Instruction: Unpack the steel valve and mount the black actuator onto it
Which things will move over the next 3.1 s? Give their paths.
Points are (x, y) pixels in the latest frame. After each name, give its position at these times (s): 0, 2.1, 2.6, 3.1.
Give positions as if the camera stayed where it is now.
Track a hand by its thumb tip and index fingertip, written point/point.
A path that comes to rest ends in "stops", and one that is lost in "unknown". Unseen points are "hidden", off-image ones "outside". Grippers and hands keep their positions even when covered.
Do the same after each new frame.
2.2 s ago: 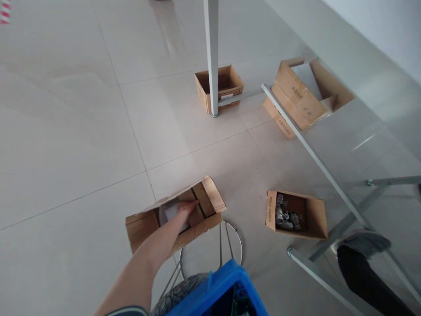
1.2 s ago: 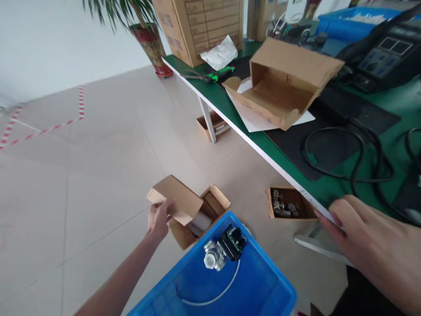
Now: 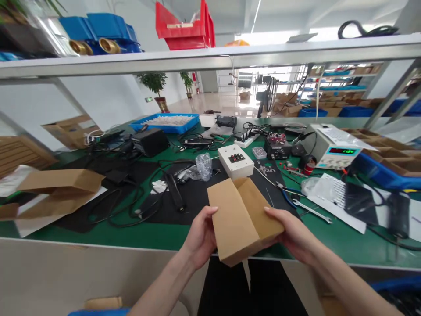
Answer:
small brown cardboard box: (243, 219) hidden (211, 196) (231, 199)
right hand: (263, 208)/(253, 214) (257, 227)/(269, 194) (218, 247)/(243, 204) (233, 238)/(252, 204)

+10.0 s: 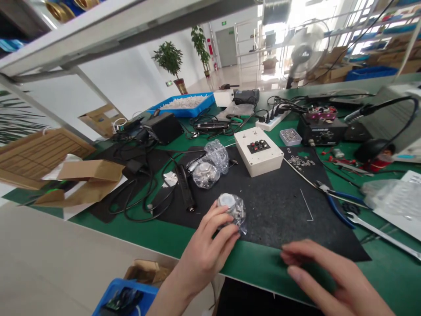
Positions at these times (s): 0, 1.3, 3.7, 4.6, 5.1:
steel valve: (232, 210) (260, 218) (261, 217) stops
clear plastic valve bag: (235, 212) (262, 217) (264, 221) stops
round translucent plastic cap: (226, 201) hidden (263, 210) stops
metal tweezers: hidden hidden (420, 275) (281, 228) (275, 227)
left hand: (231, 237)/(240, 231) (266, 216)/(271, 197) (264, 221)/(260, 202) (266, 219)/(262, 202) (266, 217)/(261, 202)
right hand: (290, 270)/(284, 254) (271, 217)/(268, 215) (402, 257)/(395, 244) (283, 235)/(278, 237) (272, 234)/(269, 237)

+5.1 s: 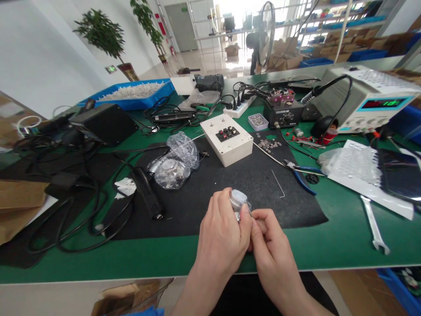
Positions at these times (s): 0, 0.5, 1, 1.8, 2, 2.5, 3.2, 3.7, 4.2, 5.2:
steel valve: (237, 204) (238, 199) (239, 203) (231, 222) (231, 221) (230, 223) (231, 228) (229, 220) (224, 222) (231, 227)
clear plastic valve bag: (239, 209) (239, 199) (240, 201) (233, 226) (233, 226) (231, 221) (233, 229) (233, 214) (232, 218) (236, 224)
round translucent plastic cap: (239, 197) (240, 191) (257, 197) stops
metal tweezers: (251, 213) (257, 202) (262, 191) (251, 209) (251, 208) (243, 209) (219, 208) (283, 172) (265, 199) (272, 215)
left hand: (241, 206)/(234, 191) (244, 199)/(237, 189) (246, 206)/(239, 190) (220, 224)/(223, 206) (218, 223)/(220, 209) (221, 226)/(225, 216) (222, 232)/(225, 225) (218, 227)/(218, 217) (204, 231)/(206, 232) (240, 246)/(222, 208)
right hand: (249, 221)/(246, 224) (251, 215)/(248, 217) (263, 199)/(261, 201) (244, 215)/(242, 217) (247, 212)/(246, 213) (236, 217)/(229, 219) (231, 209)/(238, 212) (264, 187)/(268, 191) (250, 209)/(255, 212) (254, 224)/(256, 222)

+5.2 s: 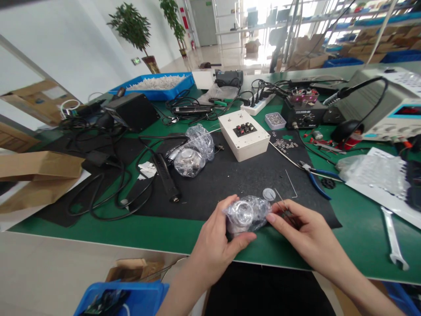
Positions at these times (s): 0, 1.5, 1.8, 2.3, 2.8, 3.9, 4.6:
steel valve: (243, 217) (260, 212) (260, 215) (244, 192) (228, 189) (246, 190) (254, 197)
clear plastic valve bag: (248, 215) (259, 212) (260, 216) (244, 192) (229, 191) (230, 133) (192, 218)
metal tweezers: (285, 211) (321, 208) stops
left hand: (251, 236)/(236, 199) (248, 223)/(245, 195) (239, 198)/(245, 195) (227, 177)/(234, 174) (230, 199)/(210, 162) (191, 120)/(191, 121) (155, 260)/(153, 258)
right hand: (267, 217)/(268, 217) (286, 208)/(272, 208) (289, 215)/(276, 212) (263, 220)/(261, 194) (248, 212)/(241, 201) (258, 194)/(263, 181) (258, 212)/(267, 193)

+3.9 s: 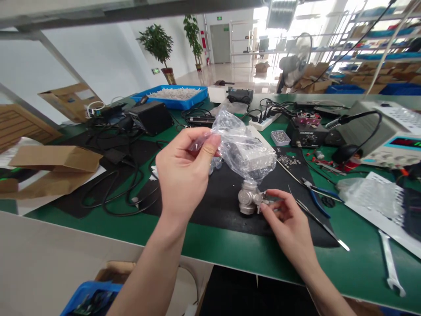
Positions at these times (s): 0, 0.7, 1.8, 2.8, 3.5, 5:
steel valve: (251, 198) (258, 206) (259, 205) (244, 190) (237, 215) (239, 215)
clear plastic valve bag: (243, 147) (199, 219) (214, 132) (137, 181) stops
metal tweezers: (322, 225) (322, 225) (322, 225) (322, 225) (322, 225) (257, 227)
crumpled clear plastic bag: (211, 149) (211, 149) (200, 125) (133, 150) stops
left hand: (217, 136)/(215, 136) (166, 255)/(162, 254) (194, 144)/(190, 141) (204, 212)/(199, 197) (245, 225)/(236, 186) (247, 224)/(248, 203)
right hand: (262, 204)/(267, 192) (261, 221)/(270, 204) (261, 226)/(271, 203) (240, 196)/(244, 183) (229, 194)/(231, 187) (275, 247)/(262, 231)

